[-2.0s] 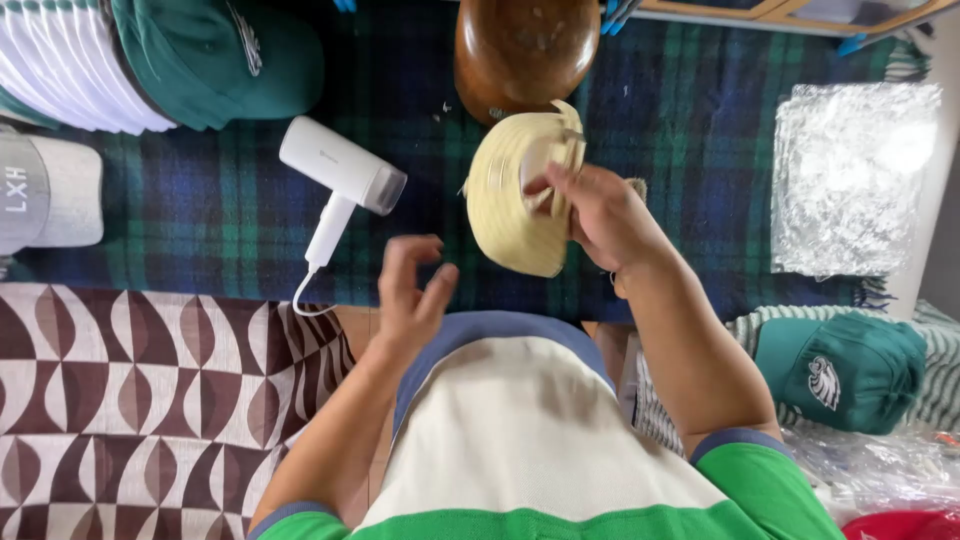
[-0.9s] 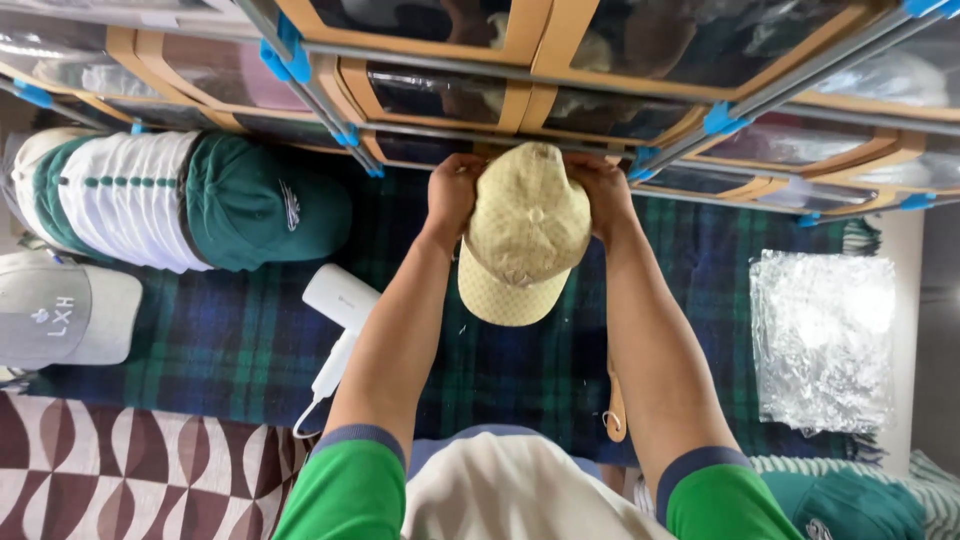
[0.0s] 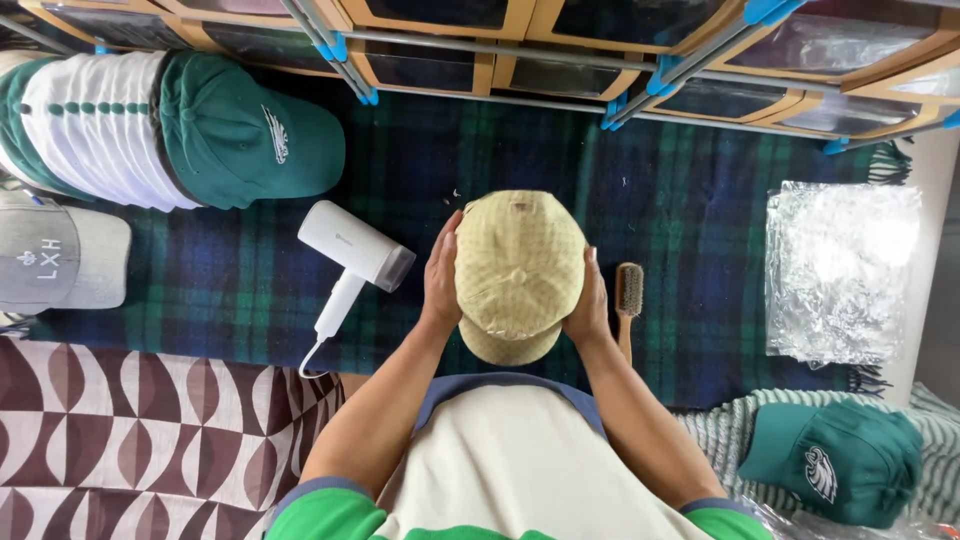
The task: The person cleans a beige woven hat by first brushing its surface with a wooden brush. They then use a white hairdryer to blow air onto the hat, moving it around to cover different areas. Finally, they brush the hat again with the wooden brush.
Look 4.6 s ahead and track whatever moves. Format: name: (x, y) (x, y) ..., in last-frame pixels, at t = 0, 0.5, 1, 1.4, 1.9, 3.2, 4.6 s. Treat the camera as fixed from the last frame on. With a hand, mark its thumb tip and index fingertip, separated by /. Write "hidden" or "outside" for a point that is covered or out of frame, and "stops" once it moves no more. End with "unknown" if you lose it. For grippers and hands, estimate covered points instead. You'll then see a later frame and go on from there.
wooden brush: (629, 305) (629, 305) (629, 305) (629, 305) (629, 305) hidden (606, 261)
left hand: (453, 237)/(460, 213) (469, 196)/(486, 191) (459, 307)/(459, 299) (446, 300)/(445, 296) (485, 188)/(494, 186) (494, 198)/(495, 196) (458, 313)/(466, 322)
right hand: (597, 228)/(570, 213) (568, 205)/(543, 199) (560, 315)/(556, 301) (560, 303)/(564, 293) (531, 195)/(529, 197) (545, 206)/(534, 199) (613, 288)/(612, 274)

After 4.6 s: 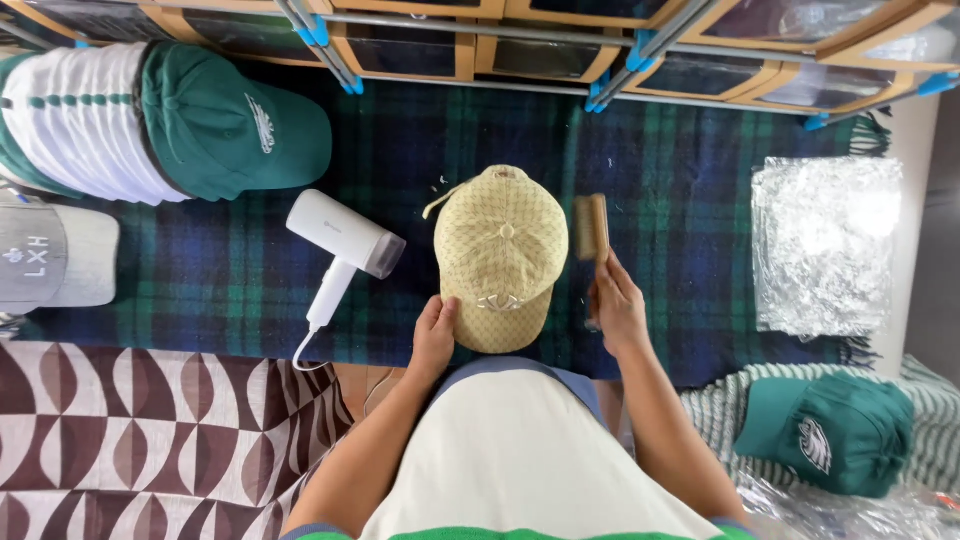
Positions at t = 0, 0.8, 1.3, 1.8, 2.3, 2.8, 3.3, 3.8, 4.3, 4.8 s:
beige woven cap: (499, 258) (503, 255) (501, 253) (502, 252) (501, 254) (498, 251) (504, 251) (502, 253) (507, 259) (502, 238)
wooden brush: (595, 240) (569, 185) (546, 196) (590, 194) (542, 229) (597, 253) (575, 281) (581, 276) (574, 212) (497, 219)
left hand: (450, 297)/(459, 307) (485, 176)/(483, 169) (486, 162)/(482, 176) (485, 163)/(484, 178) (476, 167)/(485, 174) (425, 270)/(430, 262) (450, 294)/(455, 304) (448, 298)/(453, 308) (453, 303)/(458, 314) (516, 263)/(510, 247)
right hand: (603, 266)/(602, 253) (596, 233)/(592, 209) (571, 233)/(565, 216) (601, 233)/(602, 210) (561, 271)/(563, 241) (603, 294)/(602, 277) (580, 306)/(566, 311) (585, 301)/(574, 314) (593, 229)/(580, 249) (508, 286)/(513, 253)

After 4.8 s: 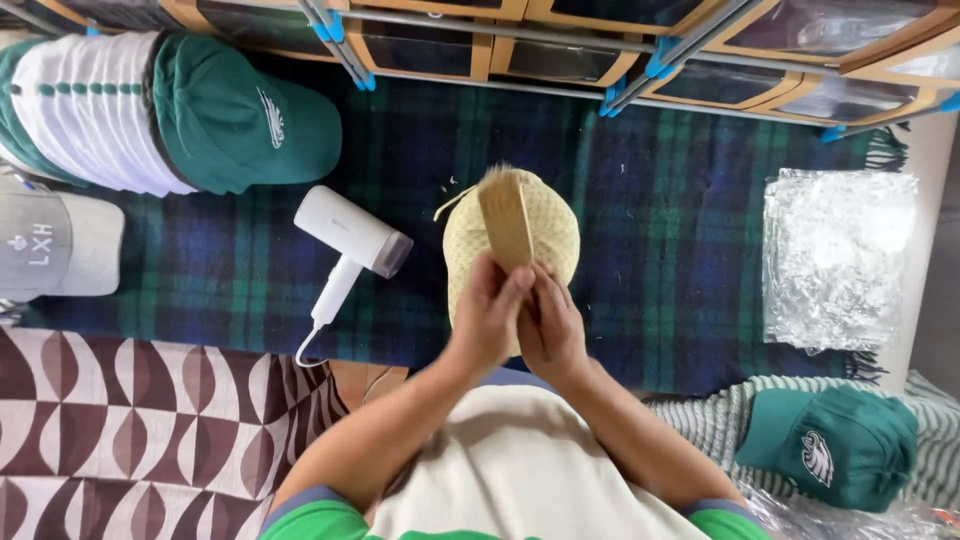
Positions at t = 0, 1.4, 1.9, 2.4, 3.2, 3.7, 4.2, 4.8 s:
wooden brush: (509, 229) (442, 179) (539, 181) (498, 219) (433, 264) (440, 224) (503, 245) (431, 208)
left hand: (526, 274)/(521, 257) (425, 189)/(407, 215) (531, 181)/(496, 198) (469, 249)/(458, 248) (422, 288)/(431, 307) (422, 236)/(427, 265) (473, 273)/(458, 284) (407, 223)/(397, 249)
right hand: (517, 296)/(524, 263) (561, 228)/(561, 205) (582, 227)/(579, 214) (558, 196)/(548, 185) (550, 191)/(545, 177) (551, 184)/(539, 178) (554, 183)/(539, 183) (560, 185)/(544, 186)

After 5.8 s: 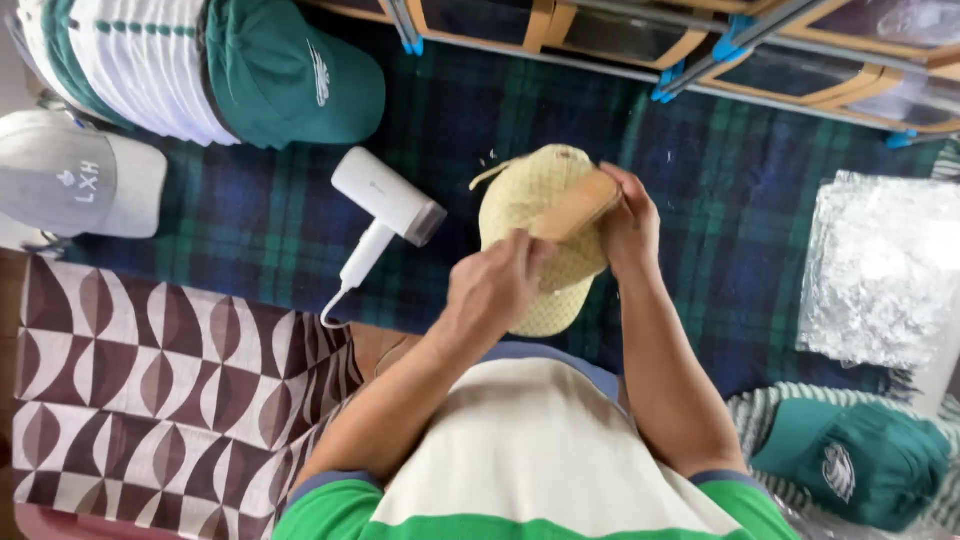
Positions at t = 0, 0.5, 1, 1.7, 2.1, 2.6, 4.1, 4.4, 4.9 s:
wooden brush: (571, 212) (481, 250) (480, 284) (491, 310) (488, 277) (591, 324) (510, 327) (633, 281) (625, 281)
left hand: (542, 253)/(525, 258) (476, 283)/(483, 286) (502, 324)/(507, 309) (481, 287)/(484, 278) (415, 282)/(472, 280) (479, 285)/(484, 281) (473, 285)/(478, 288) (475, 286)/(481, 290) (483, 287)/(485, 291)
right hand: (615, 185)/(603, 164) (617, 180)/(610, 170) (521, 340)/(510, 304) (516, 338)/(530, 343) (509, 311)/(517, 300) (609, 357)/(613, 352) (553, 339)/(558, 333) (648, 312)/(660, 320) (630, 292)/(619, 307)

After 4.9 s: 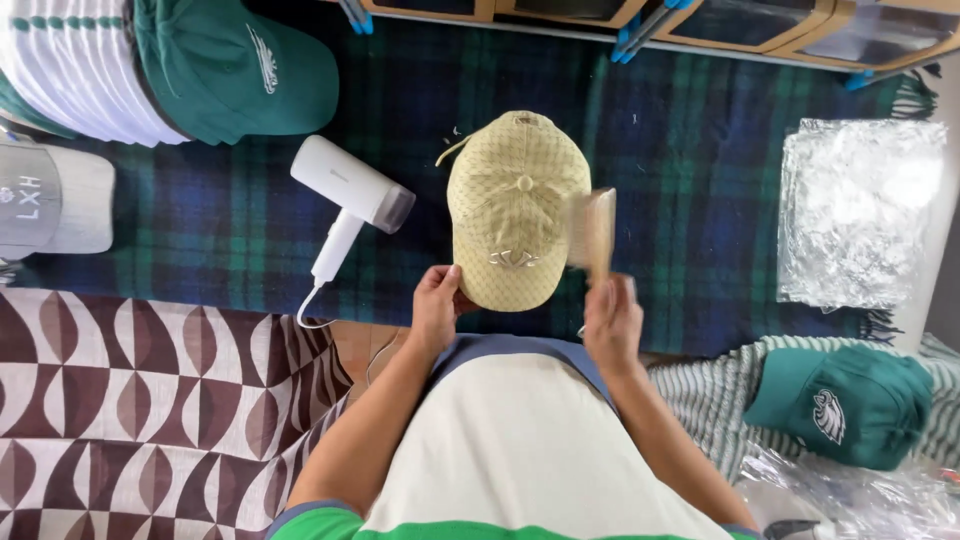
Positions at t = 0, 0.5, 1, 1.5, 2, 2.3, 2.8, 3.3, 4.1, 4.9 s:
wooden brush: (594, 239) (565, 218) (570, 186) (549, 175) (577, 155) (592, 213) (582, 209) (616, 230) (593, 258) (599, 247)
left hand: (454, 266)/(458, 270) (513, 114)/(519, 105) (514, 108)/(519, 107) (502, 109)/(510, 113) (485, 110)/(499, 112) (478, 108)/(496, 113) (428, 226)/(421, 199) (446, 259)/(452, 262) stops
right hand: (600, 249)/(592, 266) (586, 255)/(570, 265) (588, 232)/(580, 225) (571, 224)/(578, 192) (601, 177)/(591, 195) (602, 247)/(587, 239) (597, 252)/(586, 241) (619, 267)/(613, 268) (613, 280)/(618, 270) (618, 274)/(623, 265)

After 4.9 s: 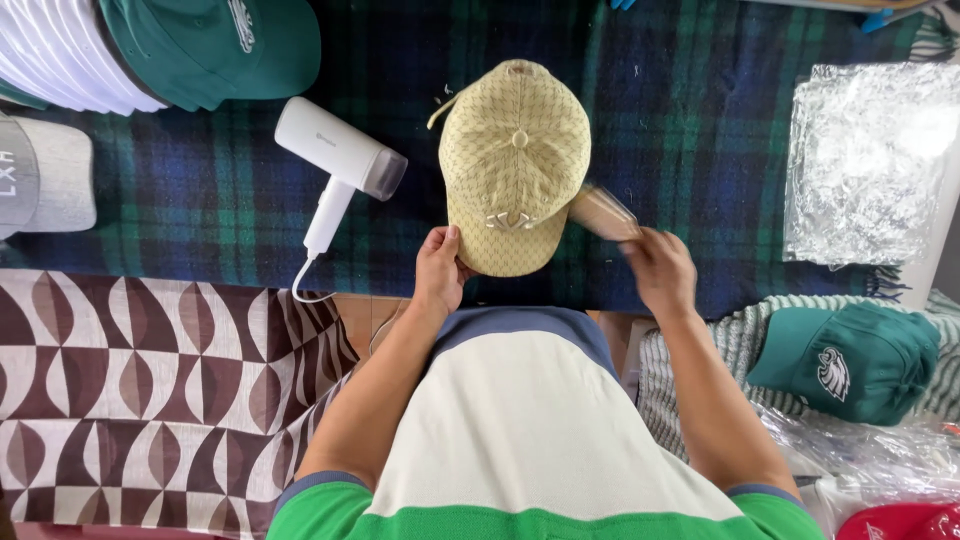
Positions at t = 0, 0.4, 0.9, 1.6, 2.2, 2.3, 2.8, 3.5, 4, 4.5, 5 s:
wooden brush: (607, 216) (622, 147) (627, 171) (466, 107) (558, 71) (497, 65) (453, 62) (484, 63) (428, 111) (437, 152) (424, 189)
left hand: (448, 229)/(455, 234) (451, 230)/(459, 236) (465, 237)/(464, 234) (421, 103)/(411, 120) (563, 62)/(508, 91) (478, 69)/(453, 66) (443, 84)/(401, 95) (481, 51)/(439, 72) (419, 137)/(403, 160) (430, 186)/(441, 215) (420, 221)/(423, 246)
right hand: (627, 244)/(632, 234) (631, 192)/(630, 200) (613, 229)/(609, 231) (519, 208)/(521, 188) (518, 214)/(522, 188) (516, 214)/(518, 188) (552, 163)/(552, 151) (545, 184)/(540, 169) (550, 95)/(542, 73) (535, 71)/(529, 63) (539, 63)/(535, 61)

